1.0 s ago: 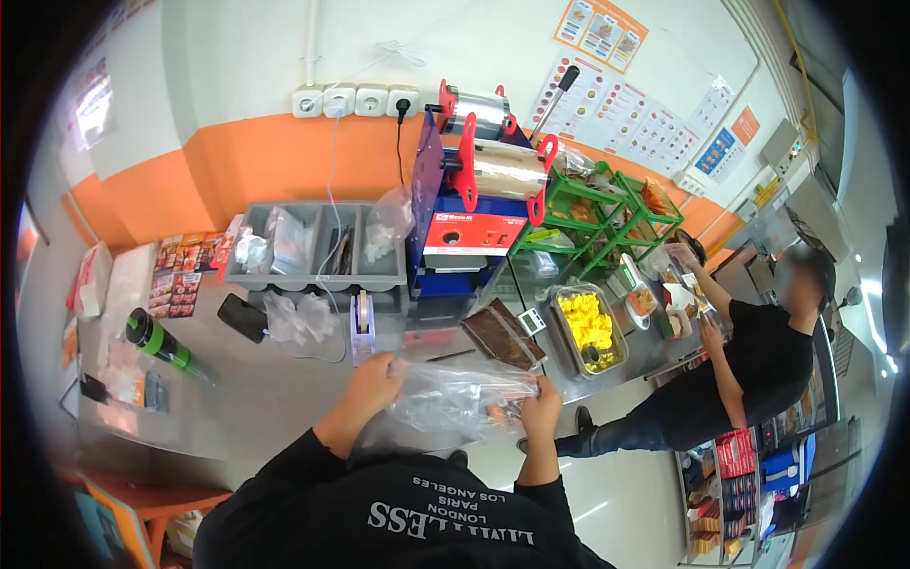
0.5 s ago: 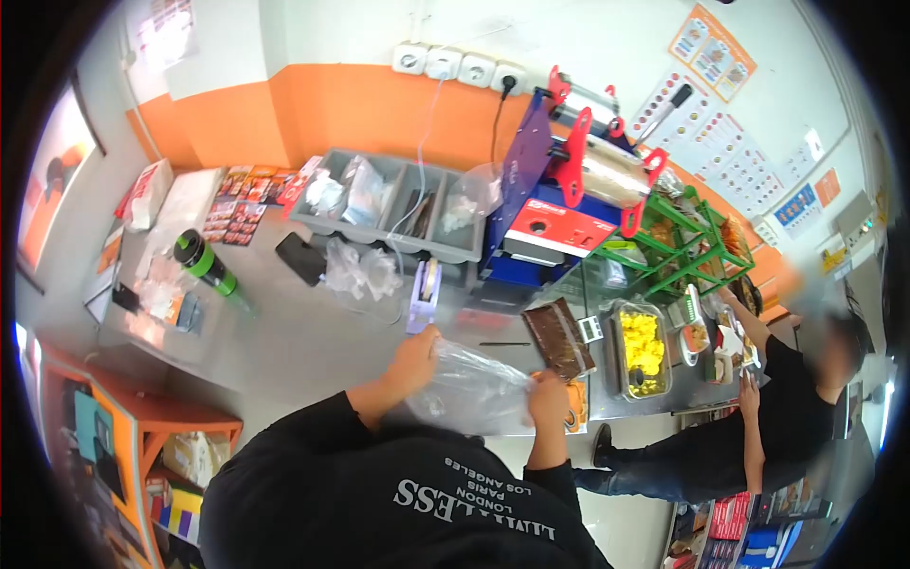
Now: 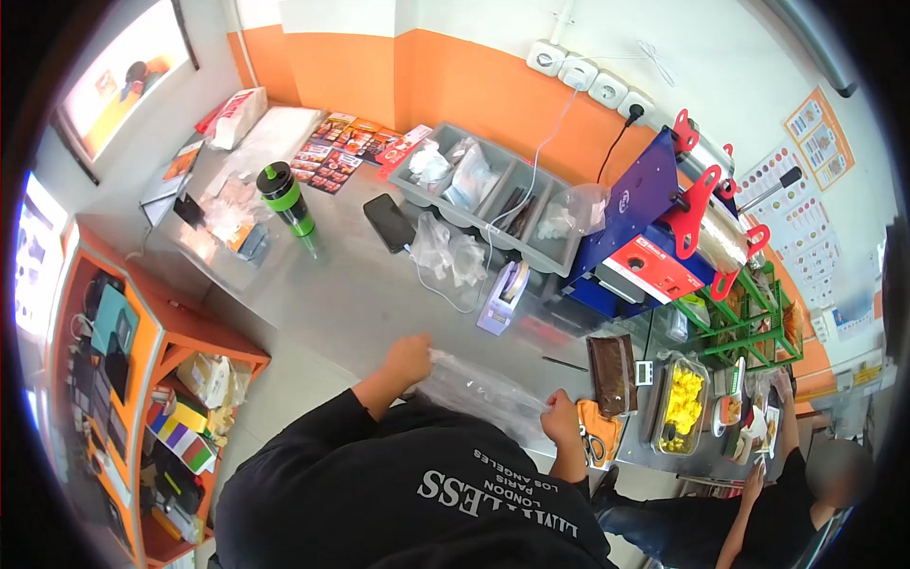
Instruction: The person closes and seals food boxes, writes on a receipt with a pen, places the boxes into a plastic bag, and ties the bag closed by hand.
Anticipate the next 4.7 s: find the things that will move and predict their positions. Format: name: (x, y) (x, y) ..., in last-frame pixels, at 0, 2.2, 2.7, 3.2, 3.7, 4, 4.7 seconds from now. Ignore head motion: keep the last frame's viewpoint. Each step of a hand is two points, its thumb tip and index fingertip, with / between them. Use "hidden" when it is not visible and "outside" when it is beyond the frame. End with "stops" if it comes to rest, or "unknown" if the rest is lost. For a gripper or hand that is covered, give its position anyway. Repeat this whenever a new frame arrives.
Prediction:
clear plastic bag: (483, 395) (487, 357) stops
left hand: (429, 356)/(424, 346) outside unknown

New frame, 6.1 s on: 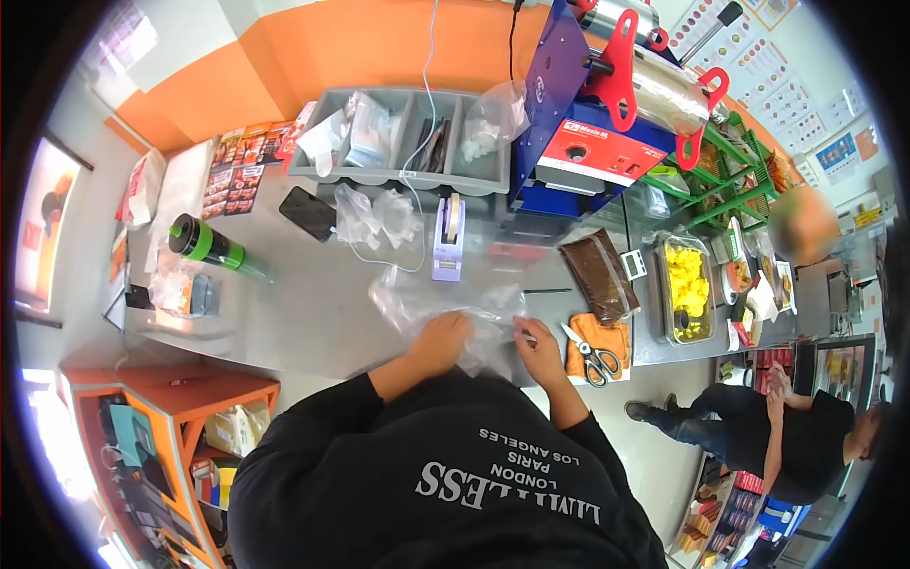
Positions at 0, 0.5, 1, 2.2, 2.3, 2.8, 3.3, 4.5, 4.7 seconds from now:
clear plastic bag: (455, 313) (469, 321) (461, 328) (514, 337) (514, 335) (480, 326) (490, 332) stops
left hand: (464, 332)/(463, 328) (461, 289)/(467, 283) (418, 303)/(406, 261) (487, 333)/(482, 324) (488, 331)/(483, 326) (458, 328)/(457, 305) (488, 318)/(485, 295) (483, 320)/(475, 289) (476, 308)/(466, 280)
right hand: (515, 335)/(515, 318) (496, 322)/(510, 284) (493, 291)/(486, 275) (511, 380)/(510, 371) (500, 372)/(496, 356) (499, 367)/(497, 329) (546, 369)/(557, 338) (602, 366)/(588, 328) (647, 357)/(631, 321)

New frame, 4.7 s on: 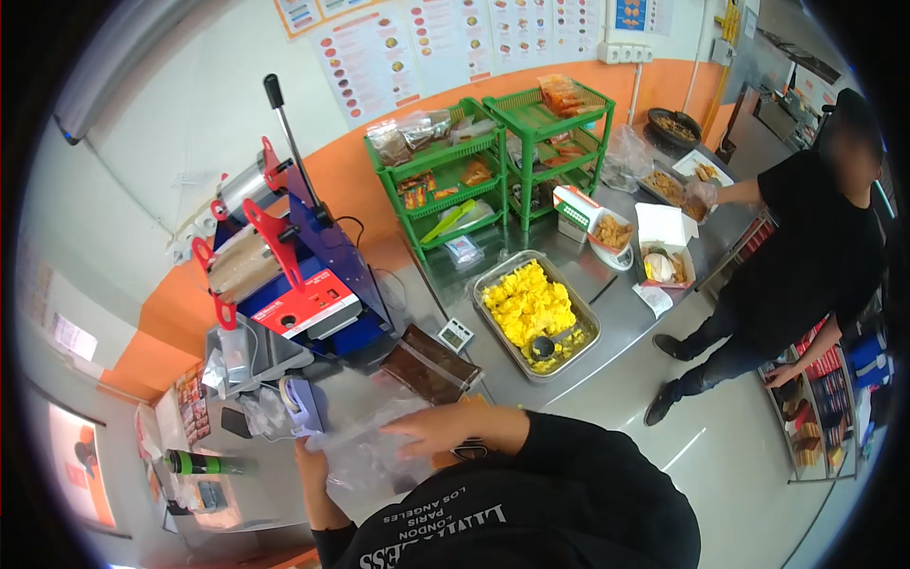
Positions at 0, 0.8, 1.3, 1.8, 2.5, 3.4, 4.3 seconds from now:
clear plastic bag: (367, 452) (345, 436) (320, 445) (280, 439) stops
small printed food box: (609, 232) (612, 233) (592, 276) (405, 421) (328, 473) (336, 491) (343, 490)
left hand: (313, 452)/(300, 436) (367, 457)/(352, 443) (364, 455)/(347, 442) (330, 483)/(321, 478) (320, 447)/(312, 436) (323, 485)/(326, 472) (329, 484)/(344, 486)
right hand: (404, 452)/(385, 423) (620, 244)/(613, 253) (611, 290)/(606, 308) (441, 434)/(438, 442) (333, 459)/(340, 439) (370, 489)/(353, 479) (350, 483)/(359, 484)

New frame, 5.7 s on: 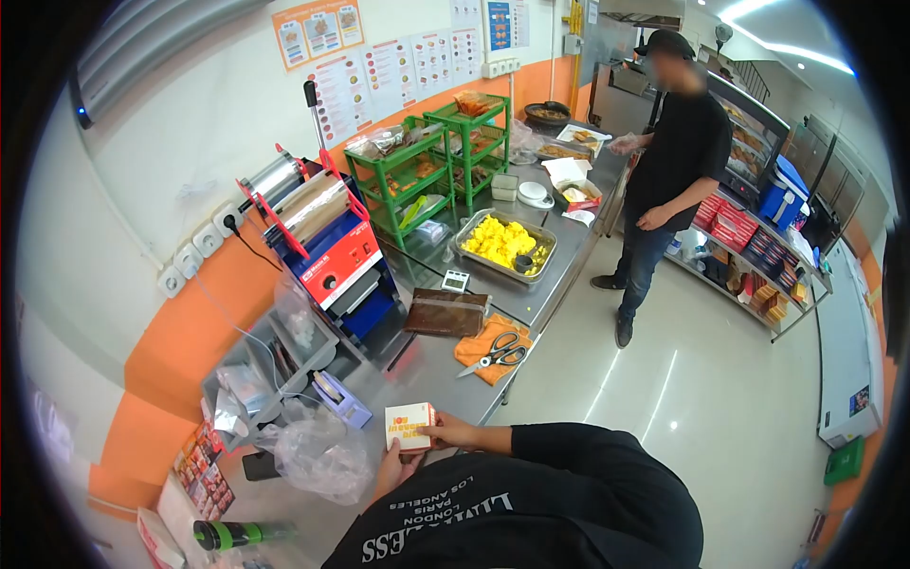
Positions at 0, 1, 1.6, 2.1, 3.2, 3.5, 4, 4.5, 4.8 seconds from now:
small printed food box: (409, 427) (410, 419) (414, 414) (417, 411) (359, 406) (306, 462) (292, 492) (268, 450) (286, 403)
left hand: (393, 438)/(404, 434) (406, 427)/(416, 424) (413, 427)/(416, 423) (417, 423)/(387, 411) (364, 429)/(316, 401) (335, 485)/(272, 459) (321, 508)/(258, 495) (273, 462)/(237, 452) (294, 418)/(249, 410)
right hand: (416, 429)/(415, 427) (416, 419)/(418, 427) (419, 420)/(426, 427) (424, 409)/(436, 404) (361, 380)/(354, 391) (343, 402)/(346, 412) (342, 409)/(346, 410) (341, 416)/(346, 417) (316, 421)/(318, 420)

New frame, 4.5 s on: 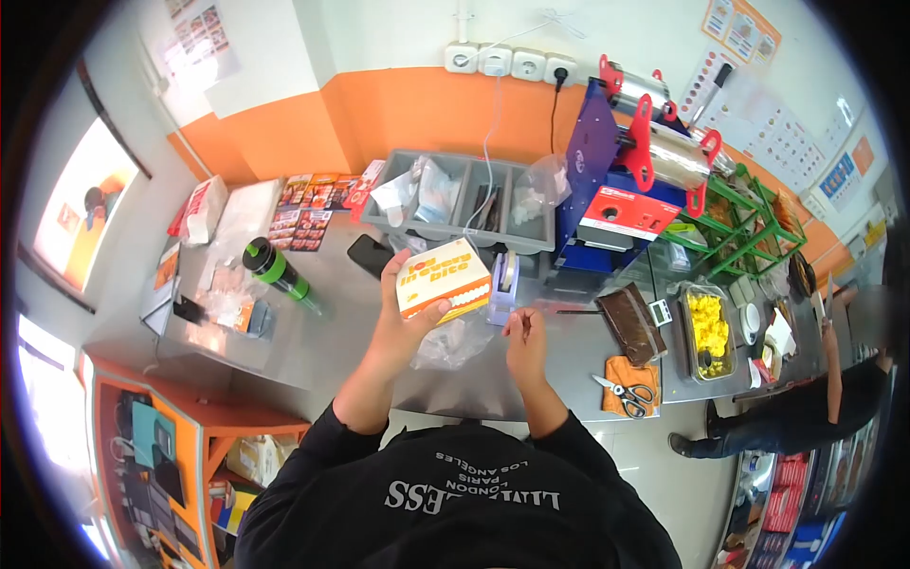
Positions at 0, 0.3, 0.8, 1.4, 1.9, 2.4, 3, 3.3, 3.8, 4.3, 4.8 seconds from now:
small printed food box: (442, 282) (514, 270) (568, 297) (609, 344) (557, 341) (576, 339) stops
large white meal box: (771, 354) (771, 354) (771, 354) (771, 354) (771, 354) (771, 354) (771, 354) (768, 358) (767, 357) (769, 355) (746, 339)
white paper receipt: (756, 376) (756, 376) (756, 376) (756, 376) (756, 376) (756, 376) (753, 372) (756, 371) (782, 402) (778, 379) (734, 390)
left hand: (447, 302)/(408, 251) (524, 297)/(477, 238) (581, 341)/(547, 266) (617, 347)/(613, 319) (566, 354)/(551, 315) (632, 347)/(631, 314) (767, 364)/(765, 353) (755, 344)/(747, 343) (759, 341)/(749, 346) (763, 339)/(756, 341) (733, 332)/(719, 339)
right hand: (511, 315)/(512, 319) (538, 322)/(538, 321) (588, 336)/(597, 343) (614, 369)/(654, 369) (724, 370)/(733, 370) (759, 379)/(761, 384) (753, 377)/(755, 381) (752, 375)/(757, 379) (784, 390)/(783, 392) (782, 364)/(780, 369) (764, 349)/(762, 355)

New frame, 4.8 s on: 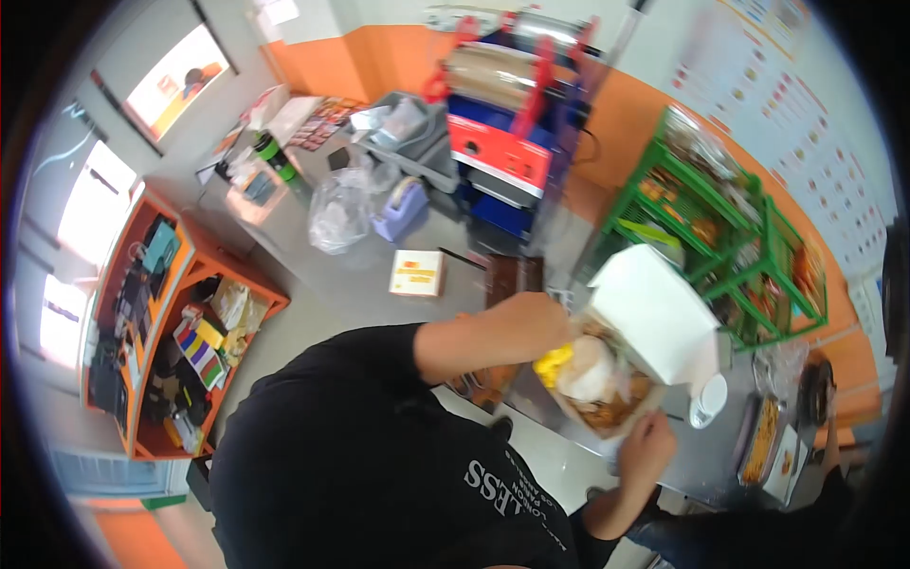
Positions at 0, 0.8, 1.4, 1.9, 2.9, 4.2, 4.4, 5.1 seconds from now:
large white meal box: (604, 373) (356, 277) (367, 258) stops
white paper receipt: (607, 456) (367, 317) (401, 314) (362, 295) (388, 320) (401, 308) stops
thin black pen: (462, 259) (462, 259) (462, 259) (462, 259) (432, 322) (403, 336) (404, 337) (411, 335)
left hand: (564, 337)/(543, 337) (334, 258)/(331, 264) (328, 250)/(325, 263) (347, 291)/(358, 281) (382, 322)/(390, 315) (381, 330)/(400, 297) stops
right hand: (645, 416)/(640, 423) (382, 290)/(387, 296) (406, 299)/(414, 298) (375, 299)/(375, 293) (422, 327)/(441, 303) (392, 321)/(394, 320) (393, 320)/(395, 320) (399, 319)/(402, 321)

